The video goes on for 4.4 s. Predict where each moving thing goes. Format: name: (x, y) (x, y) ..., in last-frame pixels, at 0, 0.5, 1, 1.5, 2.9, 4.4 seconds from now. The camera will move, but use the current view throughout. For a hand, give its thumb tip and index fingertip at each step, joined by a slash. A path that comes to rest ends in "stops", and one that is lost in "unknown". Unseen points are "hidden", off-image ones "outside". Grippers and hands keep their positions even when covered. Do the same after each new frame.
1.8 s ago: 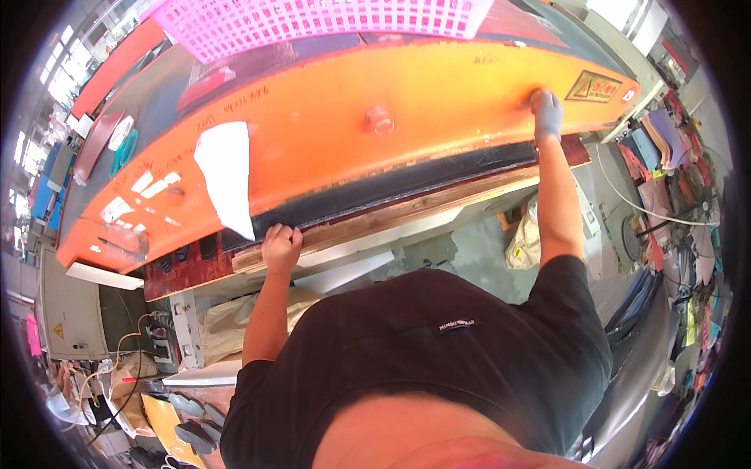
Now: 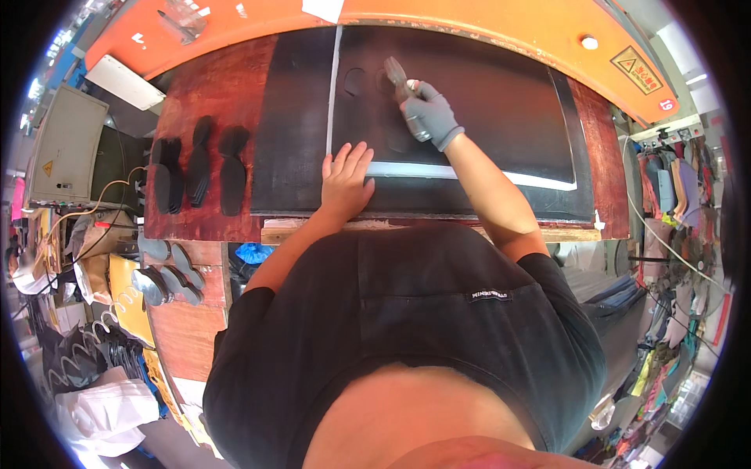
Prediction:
metal insole-shaped cutting die: (407, 100) (427, 101) (426, 67) hidden (409, 80) (432, 67)
red wooden sliding press table with black mat: (387, 147) (387, 147) (417, 102) (437, 67) (422, 119) (443, 74)
left hand: (370, 178)/(370, 147) (365, 182)/(370, 152) (354, 160)/(344, 167) (346, 65)/(339, 72) (370, 168)/(366, 140) (399, 111)/(393, 109)
right hand: (401, 104)/(404, 85) (417, 120)/(429, 93) (494, 89)/(494, 88) (572, 60)/(572, 56) (409, 92)/(423, 72) (559, 59)/(553, 59)

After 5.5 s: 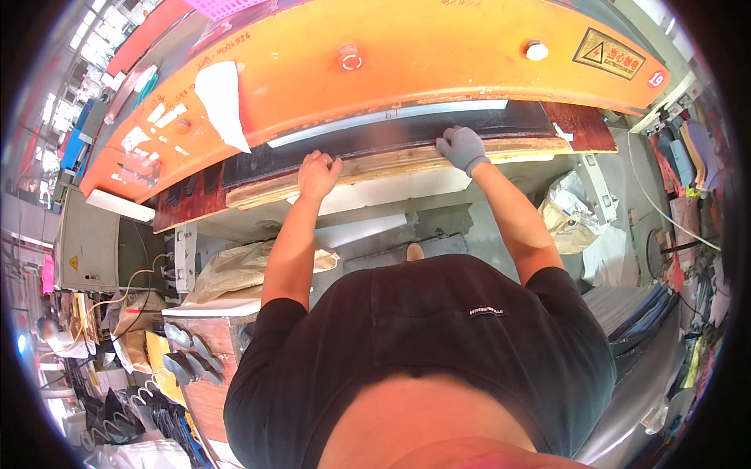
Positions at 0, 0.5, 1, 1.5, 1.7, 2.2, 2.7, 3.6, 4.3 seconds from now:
metal insole-shaped cutting die: (399, 129) (399, 129) (418, 173) (451, 185) (451, 182) (425, 134) hidden hidden (432, 181)
red wooden sliding press table with black mat: (381, 134) (378, 214) (389, 278) (389, 278) (389, 278) (395, 180) (396, 127) (393, 145) (398, 221)
large black material sheet: (403, 146) (403, 146) (403, 146) (403, 146) (403, 146) (394, 147) (398, 156) (407, 179) (407, 179)
left hand: (339, 162)/(330, 170) (363, 272)/(354, 276) (409, 292)/(411, 268) (405, 297)/(411, 276) (405, 289)/(411, 268) (380, 208)/(385, 181) (373, 152)/(363, 156) (387, 188)/(366, 179) (425, 301)/(419, 271)
right hand: (438, 141)/(447, 145) (432, 192)/(450, 161) (408, 216)/(419, 181) (441, 235)/(453, 198) (445, 224)/(463, 188) (479, 190)/(484, 184) (522, 62)/(518, 65) (462, 157)/(472, 160) (424, 201)/(436, 175)

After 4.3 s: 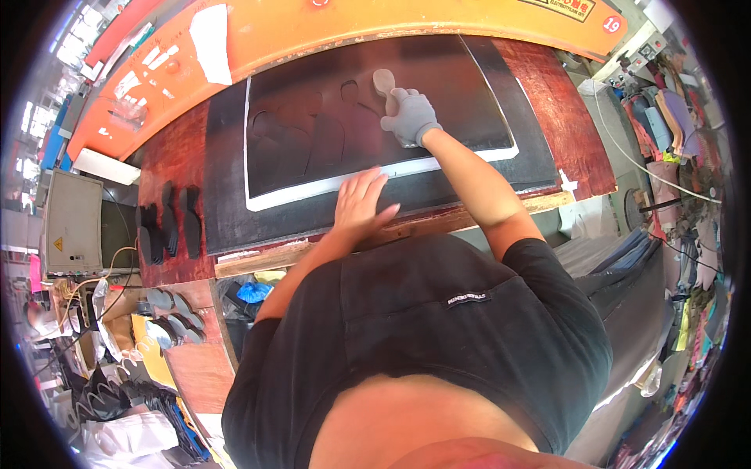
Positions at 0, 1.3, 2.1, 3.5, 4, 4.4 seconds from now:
metal insole-shaped cutting die: (393, 106) (431, 98) (431, 98) (431, 98) (435, 111) (464, 115)
red wooden sliding press table with black mat: (364, 141) (379, 131) (393, 65) (383, 109) (399, 140) (399, 140)
left hand: (393, 209)/(384, 177) (387, 167)/(391, 150) (361, 82)/(352, 85) (399, 185)/(385, 171) (431, 191)/(428, 156) (432, 203)/(432, 172)
right hand: (386, 120)/(396, 99) (464, 185)/(472, 188) (475, 4)/(468, 4) (451, 110)/(463, 98) (430, 109)/(433, 97) (458, 127)/(466, 111)

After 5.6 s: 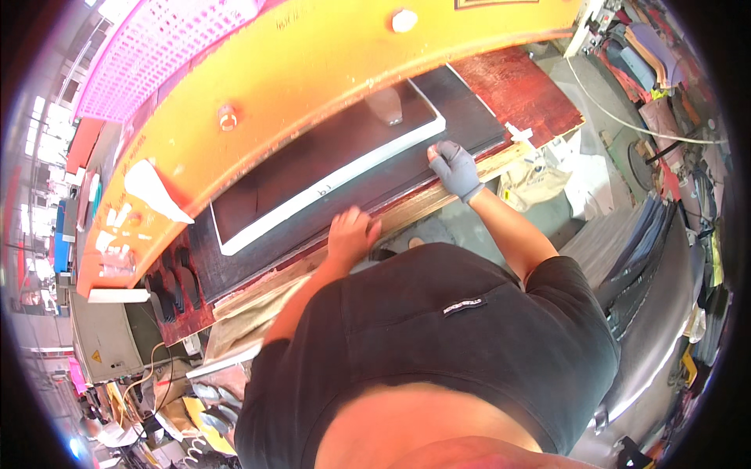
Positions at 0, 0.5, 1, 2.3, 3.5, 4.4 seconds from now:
metal insole-shaped cutting die: (383, 104) (383, 104) (383, 104) (383, 104) (518, 157) hidden
red wooden sliding press table with black mat: (340, 182) (369, 129) (372, 132) (285, 347) stops
left hand: (377, 224)/(367, 218) (328, 160)/(323, 166) (321, 159)/(315, 165) (403, 320)/(392, 309) (328, 298)/(303, 292) (290, 306)/(287, 301)
right hand: (431, 156)/(433, 158) (398, 71)/(398, 76) (370, 137)/(382, 133) (471, 265)/(473, 251) (509, 180)/(513, 157) (320, 323)/(300, 314)

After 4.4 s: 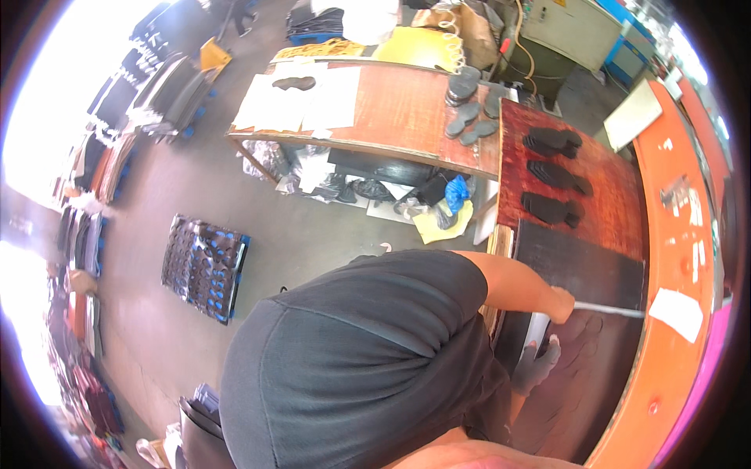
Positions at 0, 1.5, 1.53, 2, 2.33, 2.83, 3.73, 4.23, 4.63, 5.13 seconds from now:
large black material sheet: (577, 381) (576, 393) (576, 394) (575, 422) (564, 410) (574, 404) (553, 421) (546, 427) (552, 419) (545, 445)
bunch of black cut insole pieces: hidden hidden hidden (573, 318) (554, 298) (536, 302) (546, 342) (553, 339) (555, 349) (547, 370)
left hand: (554, 319)/(556, 314) (563, 338)/(560, 333) (564, 337)/(560, 334) (559, 317)/(554, 317) (538, 298)/(535, 296) (516, 299)/(518, 303) (538, 345)/(532, 334) (558, 340)/(554, 332) (560, 359)/(568, 355) (548, 386)/(550, 372)
right hand: (533, 346)/(552, 338) (572, 348)/(571, 333) (572, 349)/(571, 333) (588, 379)/(589, 362) (582, 369)/(580, 360) (562, 321)/(558, 329) (590, 401)/(589, 394) (578, 401)/(581, 393) (544, 370)/(558, 373) (579, 419)/(582, 409)

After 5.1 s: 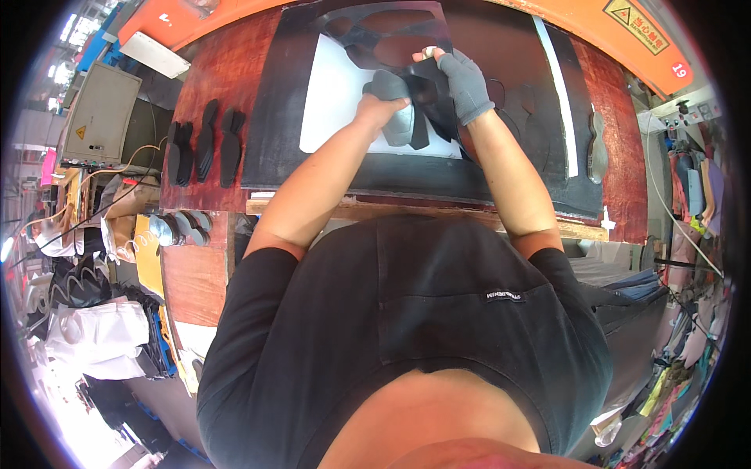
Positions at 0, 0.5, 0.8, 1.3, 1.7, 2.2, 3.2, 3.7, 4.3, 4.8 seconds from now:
large black material sheet: (487, 82) (495, 79) (475, 83) (464, 84) (479, 81) (431, 83) stops
bunch of black cut insole pieces: (392, 106) (391, 101) (384, 128) (388, 130) (365, 168) (343, 159) (365, 114) (357, 119) (366, 117) (352, 100)
left hand: (410, 100)/(398, 99) (403, 95)/(394, 96) (389, 113)/(393, 115) (389, 120)/(396, 110) (358, 175)/(368, 146) (344, 188)/(339, 138) (348, 97)/(359, 86) (335, 101)/(348, 88) (353, 101)/(358, 88) (330, 85)/(317, 76)
right hand: (437, 52)/(424, 52) (445, 57)/(433, 54) (415, 85)/(403, 81) (412, 92)/(397, 93) (436, 63)/(422, 67) (349, 142)/(347, 133) (382, 118)/(358, 78) (371, 129)/(366, 89) (375, 95)/(374, 94) (386, 125)/(374, 102)

